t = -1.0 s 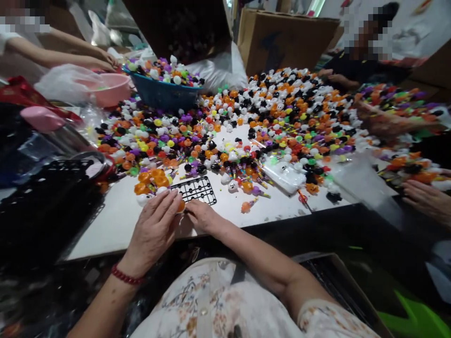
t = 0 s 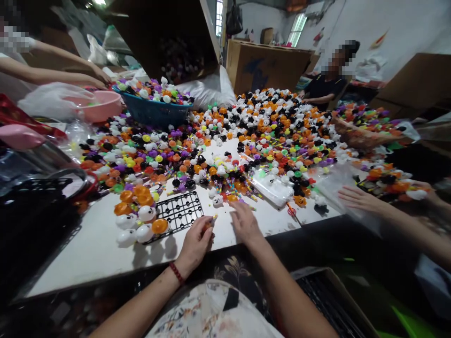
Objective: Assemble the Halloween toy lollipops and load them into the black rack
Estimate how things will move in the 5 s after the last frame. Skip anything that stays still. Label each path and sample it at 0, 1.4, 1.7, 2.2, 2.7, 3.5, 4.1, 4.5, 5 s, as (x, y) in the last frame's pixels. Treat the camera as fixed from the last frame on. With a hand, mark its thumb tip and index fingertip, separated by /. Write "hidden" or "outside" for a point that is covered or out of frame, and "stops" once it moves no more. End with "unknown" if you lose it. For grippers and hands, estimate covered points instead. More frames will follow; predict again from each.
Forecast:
small pale orange lollipop: (232, 198) (192, 202) stops
white ghost lollipop: (213, 193) (213, 193) (213, 193) (213, 195) (169, 208) hidden hidden hidden (159, 213)
white ghost lollipop with black collar: hidden hidden hidden hidden hidden hidden (218, 173) (197, 180) (175, 188)
left hand: (212, 227)/(215, 219) (163, 231)/(165, 204) (162, 226)/(166, 206) (161, 227)/(165, 209) (159, 228)/(165, 205) (162, 226)/(169, 208) (170, 224)/(175, 212) (163, 226)/(169, 212) (145, 222)/(157, 201)
right hand: (233, 213)/(228, 204) (161, 208)/(158, 219) (191, 204)/(185, 202) (223, 204)/(219, 204) (166, 218)/(161, 215) (176, 213)/(166, 210) (218, 189)/(221, 191) (190, 198)/(192, 197) (167, 206)/(169, 205)

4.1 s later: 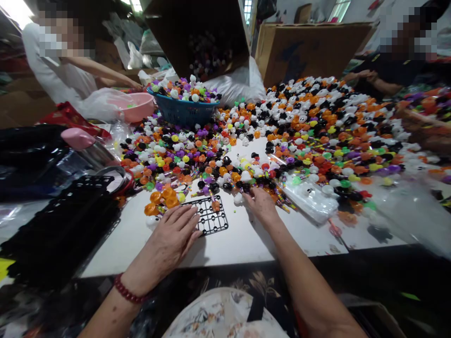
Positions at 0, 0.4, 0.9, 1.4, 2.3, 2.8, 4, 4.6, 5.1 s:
white ghost lollipop with black collar: (246, 177) (224, 184) (201, 190) (194, 185) hidden hidden hidden hidden hidden
left hand: (197, 232)/(202, 218) (191, 232)/(196, 218) (175, 229)/(186, 208) (158, 224)/(167, 203) (160, 213)/(170, 193) (176, 221)/(185, 198) (177, 219)/(187, 197) (179, 218)/(189, 195) (181, 218)/(191, 197)
right hand: (245, 194)/(248, 196) (217, 203)/(219, 201) (193, 208)/(195, 207) (199, 203)/(199, 207) (179, 196)/(186, 207) (185, 201)/(183, 208) (190, 210)/(187, 205) (190, 211)/(186, 210) (191, 214)/(182, 212)

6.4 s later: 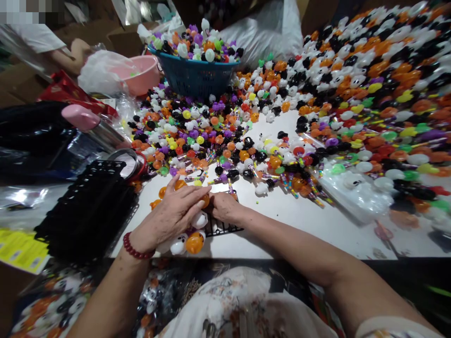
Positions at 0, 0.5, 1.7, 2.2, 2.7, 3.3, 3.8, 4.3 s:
black-headed toy lollipop: hidden hidden hidden hidden hidden (219, 172) (210, 175) (203, 178)
left hand: (200, 205)/(213, 192) (203, 209)/(213, 202) (186, 203)/(195, 181) (188, 203)/(199, 187) (189, 205)/(200, 189) (195, 212)/(209, 193) (195, 208)/(205, 195) (192, 212)/(199, 202)

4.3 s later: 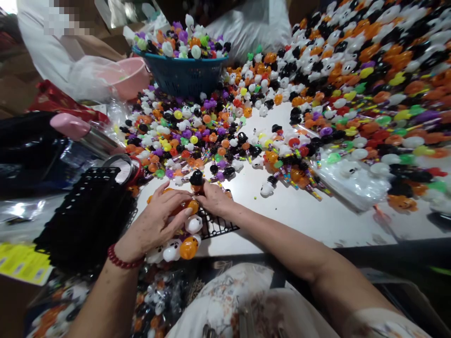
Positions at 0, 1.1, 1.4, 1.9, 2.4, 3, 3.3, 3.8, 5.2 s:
black grid rack: (207, 220) (207, 220) (207, 220) (207, 215) (202, 208) (208, 206) stops
orange pumpkin lollipop: (188, 248) (188, 248) (188, 248) (196, 239) (194, 233) (186, 235) stops
white ghost lollipop: (194, 224) (194, 224) (194, 224) (195, 220) (195, 212) stops
orange pumpkin lollipop: (192, 207) (192, 207) (192, 207) (191, 204) (193, 195) (194, 191) stops
black-headed toy lollipop: (197, 177) (186, 194) (177, 199) (182, 192) (185, 183) (189, 179) stops
left hand: (188, 212)/(195, 202) (188, 211)/(194, 200) (158, 211)/(162, 182) (137, 227)/(161, 204) (133, 230)/(136, 199) (190, 231)/(187, 204) (181, 244)/(175, 217) (239, 241)/(236, 220) (215, 252)/(214, 235)
right hand: (196, 196)/(195, 188) (200, 206)/(192, 204) (203, 200)/(194, 197) (196, 199)/(194, 186) (201, 186)/(202, 171) (174, 199)/(174, 179) (204, 197)/(205, 175) (278, 169)/(278, 168) (213, 230)/(215, 232)

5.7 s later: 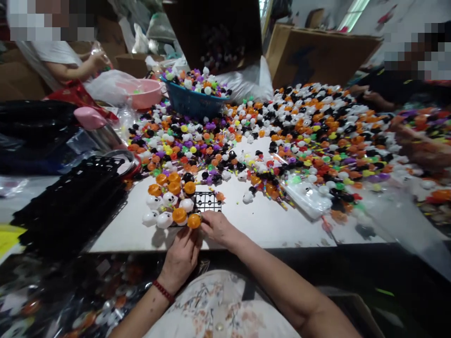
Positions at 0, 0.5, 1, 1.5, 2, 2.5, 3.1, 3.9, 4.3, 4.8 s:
white ghost lollipop: (248, 196) (248, 196) (208, 199) (198, 198) hidden hidden (202, 199) stops
orange pumpkin lollipop: hidden hidden hidden hidden (275, 189) (269, 190) (206, 186) hidden hidden (208, 184)
orange pumpkin lollipop with red collar: hidden hidden hidden hidden hidden (256, 181) (256, 181) (256, 181) (243, 182) (222, 177)
left hand: (197, 242)/(202, 226) (195, 244)/(201, 229) (194, 227)/(203, 209) (194, 222)/(203, 209) (205, 215)/(208, 198) (205, 212)/(208, 198) (202, 213)/(208, 197) (211, 204)/(212, 192) (210, 206)/(213, 190) (204, 203)/(207, 185)
right hand: (203, 222)/(198, 221) (255, 189)/(250, 189) (202, 209)/(202, 206) (200, 209)/(197, 207) (223, 204)/(222, 199) (273, 205)/(273, 204) (203, 198)/(200, 197) (238, 193)/(242, 188) (250, 196)/(248, 197) (214, 194)/(214, 193)

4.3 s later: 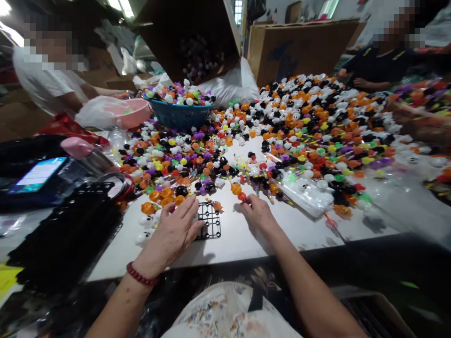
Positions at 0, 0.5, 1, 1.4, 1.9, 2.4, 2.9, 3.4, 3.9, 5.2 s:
orange pumpkin lollipop with red collar: (236, 189) (213, 187) (196, 193) (192, 196) (190, 197) (193, 196) (186, 192) (190, 191) stops
white ghost lollipop with red collar: hidden hidden hidden hidden hidden hidden hidden (253, 168) (247, 184) (203, 227)
left hand: (199, 222)/(202, 204) (193, 219)/(195, 199) (193, 219)/(195, 196) (198, 224)/(192, 200) (196, 227)/(189, 200) (196, 227)/(189, 199) (196, 227)/(195, 198) (210, 259)/(215, 241) (210, 251)/(212, 234) (209, 250)/(209, 236)
right hand: (244, 202)/(243, 204) (206, 206)/(207, 205) (196, 206)/(194, 200) (196, 206)/(192, 204) (196, 207)/(195, 209) (196, 208)/(192, 206) (194, 206)/(193, 206) (260, 171)/(264, 170) (249, 186)/(248, 185) (207, 232)/(204, 232)

